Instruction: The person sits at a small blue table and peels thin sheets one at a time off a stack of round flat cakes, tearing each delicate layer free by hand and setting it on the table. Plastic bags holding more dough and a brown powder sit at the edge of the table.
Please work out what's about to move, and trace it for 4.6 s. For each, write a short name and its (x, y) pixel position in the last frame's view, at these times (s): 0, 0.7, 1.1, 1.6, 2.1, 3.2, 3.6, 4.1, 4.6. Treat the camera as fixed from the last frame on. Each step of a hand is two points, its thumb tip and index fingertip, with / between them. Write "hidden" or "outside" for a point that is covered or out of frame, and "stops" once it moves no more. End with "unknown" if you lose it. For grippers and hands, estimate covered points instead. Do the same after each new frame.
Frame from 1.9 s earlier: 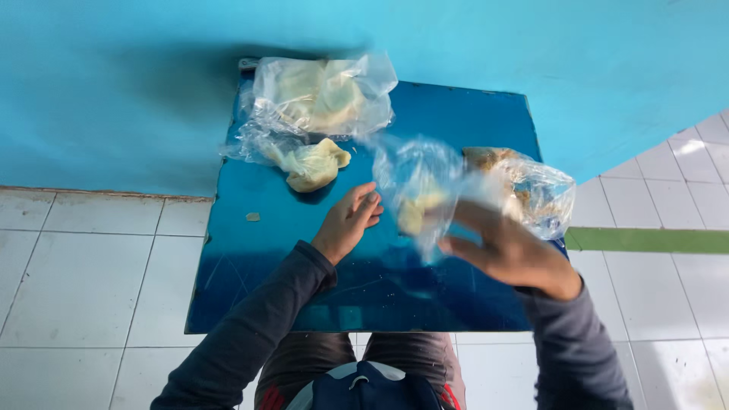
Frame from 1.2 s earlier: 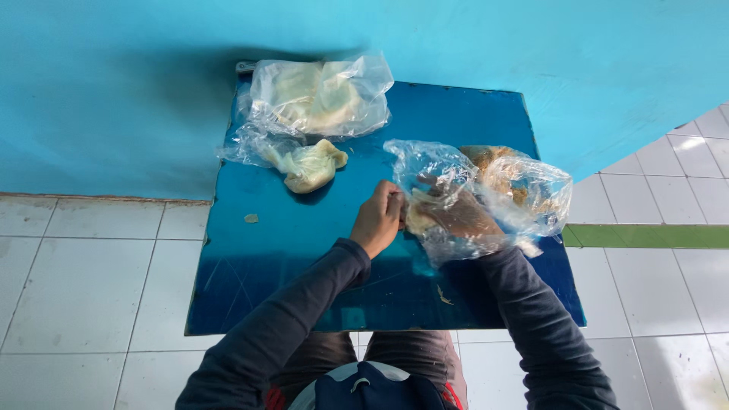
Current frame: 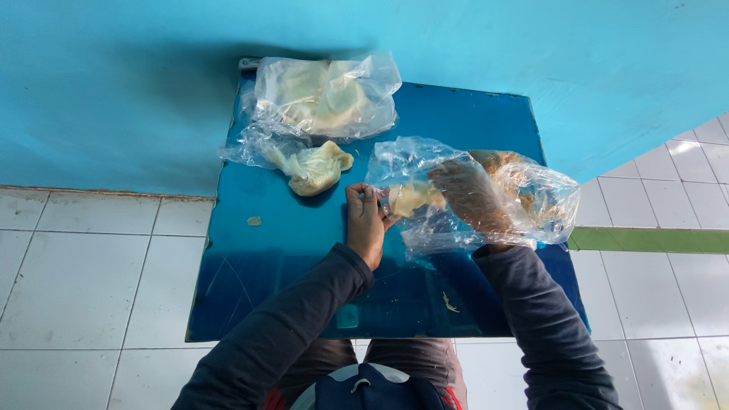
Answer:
clear plastic bag with dough scraps: (431, 196) (427, 193) (427, 196) (491, 88) (488, 117) stops
large clear plastic bag: (326, 96) (326, 96) (326, 96) (326, 96) (326, 96) (315, 78) (382, 95) (400, 136) (329, 269)
stack of round flat cakes: (323, 97) (323, 97) (323, 97) (323, 97) (323, 97) (327, 82) (398, 110) (418, 173) (306, 303)
small knotted bag of dough: (304, 164) (304, 164) (304, 164) (304, 164) (304, 164) (276, 155) (280, 141) (287, 137) (293, 133)
left hand: (371, 179)/(376, 180) (371, 177)/(375, 182) (376, 180)/(379, 185) (381, 175)/(385, 174) (405, 183)/(396, 171) (332, 167)/(313, 139) (340, 143)/(333, 121) (400, 250)/(393, 169) (299, 303)/(294, 279)
right hand: (421, 176)/(410, 156) (408, 188)/(409, 180) (400, 211)/(396, 186) (460, 75)/(455, 34) (456, 193)/(448, 158) (367, 70)/(365, 50) (440, 67)/(452, 54) (532, 170)/(542, 138) (456, 344)/(485, 294)

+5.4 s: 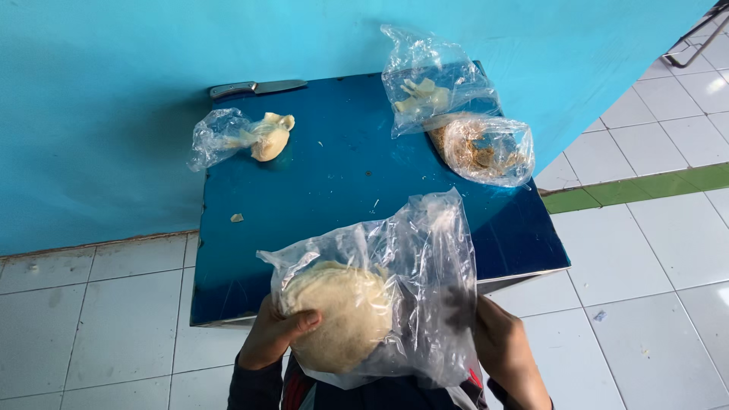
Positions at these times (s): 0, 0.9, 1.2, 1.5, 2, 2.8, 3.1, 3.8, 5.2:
large clear plastic bag: (382, 290) (399, 308) (386, 295) (320, 276) (249, 99) (279, 57) (245, 81) (352, 65) (331, 69)
stack of round flat cakes: (336, 317) (342, 328) (359, 299) (423, 260) (489, 264) (468, 265) (473, 266) (443, 264) (318, 190)
left hand: (313, 315)/(320, 298) (305, 300)/(315, 292) (280, 293)/(298, 294) (207, 290)/(242, 274) (106, 117)/(151, 107) outside outside (322, 116)/(335, 79) (294, 175)/(304, 165)
right hand: (467, 315)/(459, 297) (377, 337)/(381, 282) (402, 308)/(393, 265) (449, 270)/(452, 230) (513, 276)/(522, 245) (489, 276)/(504, 244) (494, 278)/(509, 249) (465, 270)/(476, 240) (330, 174)/(335, 145)

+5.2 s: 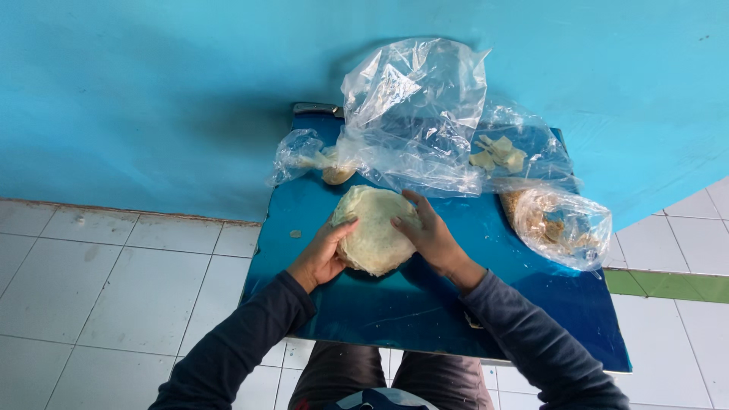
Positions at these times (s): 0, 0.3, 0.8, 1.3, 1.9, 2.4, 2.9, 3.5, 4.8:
stack of round flat cakes: (374, 230) (373, 229) (380, 235) (370, 228) (372, 235) (373, 243) (374, 249) (362, 221) (344, 234)
left hand: (358, 213)/(367, 203) (340, 210)/(361, 208) (343, 225)/(353, 222) (352, 248)/(348, 226) (364, 258)/(355, 239) (359, 256)/(349, 240) (351, 240)/(350, 232) (361, 257)/(352, 241) (340, 264)/(333, 245)
right hand: (392, 220)/(401, 190) (384, 250)/(387, 213) (382, 276)/(383, 258) (376, 260)/(378, 231) (369, 266)/(379, 245) (390, 248)/(393, 242) (372, 284)/(369, 274) (369, 262)/(375, 234) (350, 266)/(354, 254)

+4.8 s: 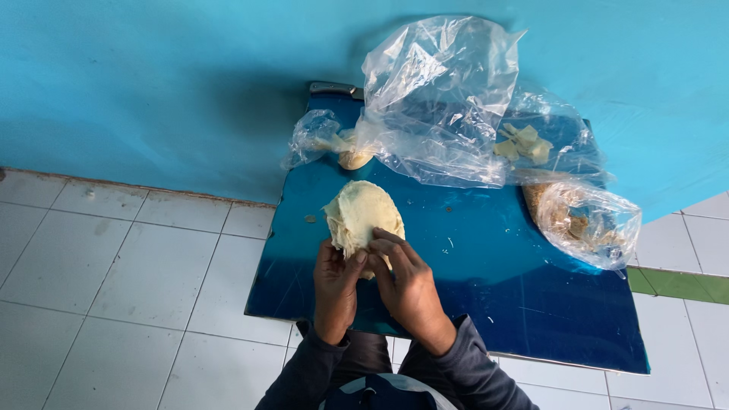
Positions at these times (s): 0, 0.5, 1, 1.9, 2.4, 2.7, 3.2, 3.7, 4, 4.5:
stack of round flat cakes: (364, 223) (365, 226) (364, 228) (357, 232) (354, 232) (341, 246) (334, 252) (320, 261) (319, 265) (315, 260)
thin round pastry sheet: hidden hidden hidden (368, 230) (372, 225) (367, 231) (363, 244) (345, 258) (360, 253) (381, 236)
left hand: (359, 254)/(352, 234) (357, 260)/(356, 241) (361, 264)/(353, 246) (348, 254)/(340, 241) (338, 241)/(329, 228) (309, 243)/(308, 227) (314, 272)/(307, 257) (308, 264)/(302, 246) (295, 261)/(297, 247) (273, 261)/(276, 239)
right hand: (370, 258)/(375, 245) (381, 254)/(380, 249) (383, 258)/(383, 252) (371, 241)/(373, 229) (382, 210)/(379, 210) (379, 214)/(371, 213) (358, 238)/(358, 220) (340, 247)/(344, 238) (364, 231)/(363, 225) (411, 222)/(407, 213)

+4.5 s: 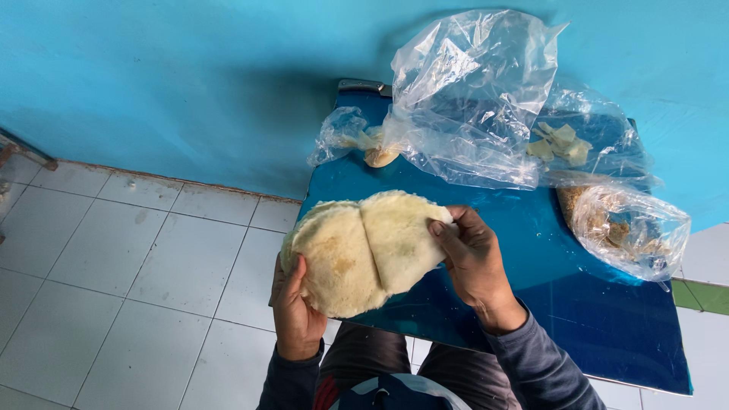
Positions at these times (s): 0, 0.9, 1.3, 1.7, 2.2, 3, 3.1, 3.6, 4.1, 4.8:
stack of round flat cakes: (337, 259) (321, 261) stops
thin round pastry sheet: (406, 237) (418, 279) (457, 307) (446, 291) (451, 297) (453, 309) (453, 309) (443, 308) (451, 321) (445, 287)
left hand: (297, 258)/(300, 236) (295, 292)/(264, 267) (399, 312)/(418, 292) (411, 300)/(431, 292) (430, 303)/(438, 303) (452, 326)/(444, 313) (454, 329)/(444, 317) (437, 319)/(422, 294) (450, 366)/(449, 285) (415, 298)/(436, 293)
right hand: (437, 224)/(433, 215) (440, 264)/(433, 252) (453, 267)/(446, 257) (445, 326)/(451, 305) (456, 345)/(465, 316) (481, 327)/(469, 322) (480, 326)/(468, 322) (459, 340)/(455, 314) (481, 346)/(467, 332) (441, 327)/(446, 301)

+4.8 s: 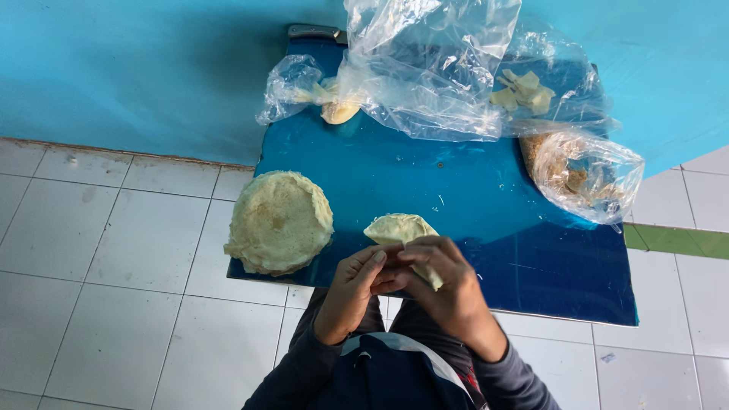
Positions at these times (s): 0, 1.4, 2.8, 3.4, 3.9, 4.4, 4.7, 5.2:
thin round pastry sheet: (407, 239) (405, 259) (411, 283) (416, 280) (408, 287) (408, 292) (399, 286) (394, 280)
left hand: (379, 253)/(399, 247) (390, 291)/(382, 285) (393, 312)/(386, 312) (389, 287)/(390, 279) (375, 298)/(370, 293) (390, 276)/(388, 259) (388, 285)/(388, 267) (345, 266)/(346, 266)
right hand: (403, 278)/(407, 252) (413, 289)/(415, 275) (410, 292)/(415, 282) (434, 270)/(436, 255) (426, 269)/(428, 264) (436, 273)/(439, 259) (413, 291)/(415, 250) (439, 267)/(443, 263)

